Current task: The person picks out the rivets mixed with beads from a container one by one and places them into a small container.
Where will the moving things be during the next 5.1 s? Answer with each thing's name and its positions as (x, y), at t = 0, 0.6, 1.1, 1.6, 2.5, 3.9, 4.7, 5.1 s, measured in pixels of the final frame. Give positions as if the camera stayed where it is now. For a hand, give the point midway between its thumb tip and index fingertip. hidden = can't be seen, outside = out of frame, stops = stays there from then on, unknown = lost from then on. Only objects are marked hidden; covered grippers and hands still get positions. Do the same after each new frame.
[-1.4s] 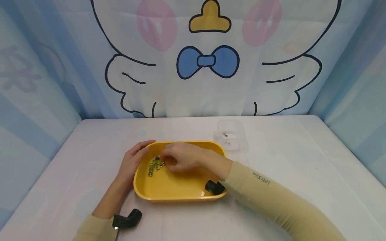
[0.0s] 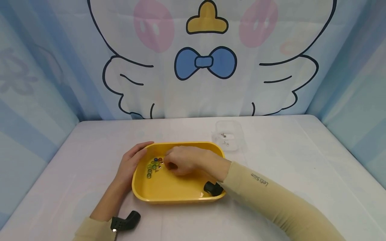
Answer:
small metal rivet: hidden hidden hidden hidden (181, 141) (217, 123) (226, 123) (226, 121)
right hand: (172, 170) (173, 170) (172, 164) (174, 157) (182, 141) (219, 123) (228, 123) (227, 122)

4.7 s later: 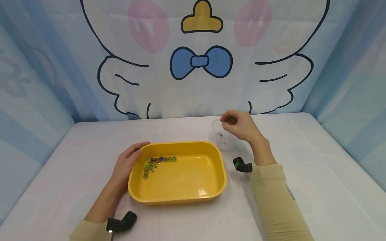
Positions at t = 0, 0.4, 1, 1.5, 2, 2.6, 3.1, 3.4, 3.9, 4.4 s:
right hand: (224, 122) (224, 121) (217, 116) (204, 117) (191, 123) (179, 133) (173, 140) (170, 146) (163, 160) (159, 166)

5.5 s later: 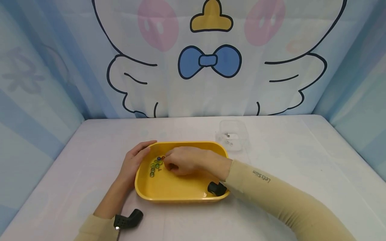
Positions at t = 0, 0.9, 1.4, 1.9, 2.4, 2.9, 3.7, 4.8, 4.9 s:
small metal rivet: hidden (175, 151) (179, 143) (184, 137) (197, 127) (218, 120) (231, 121) hidden hidden
right hand: (172, 170) (175, 151) (180, 143) (185, 138) (199, 129) (219, 121) (233, 122) (224, 118) (222, 119)

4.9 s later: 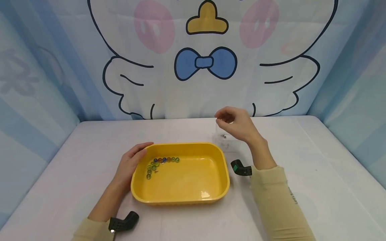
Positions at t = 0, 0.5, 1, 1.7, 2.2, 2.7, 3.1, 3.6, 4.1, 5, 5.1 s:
right hand: (218, 120) (211, 119) (197, 123) (176, 138) (168, 147) (162, 161) (158, 169) (159, 172) (162, 175) (167, 174) (168, 173)

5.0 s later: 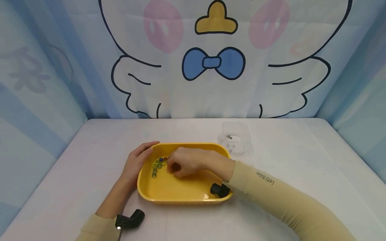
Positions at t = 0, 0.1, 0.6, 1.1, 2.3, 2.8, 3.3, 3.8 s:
small metal rivet: hidden hidden hidden hidden (175, 167) (176, 154) (184, 143) (191, 136)
right hand: (173, 173) (174, 173) (179, 171) (178, 172) (176, 167) (179, 154) (186, 145) (192, 137)

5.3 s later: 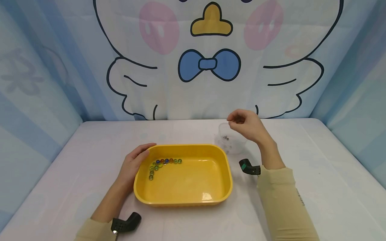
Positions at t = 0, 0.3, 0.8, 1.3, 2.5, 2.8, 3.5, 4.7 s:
right hand: (230, 122) (232, 122) (228, 121) (222, 121) (192, 133) (185, 138) (179, 145) (167, 166)

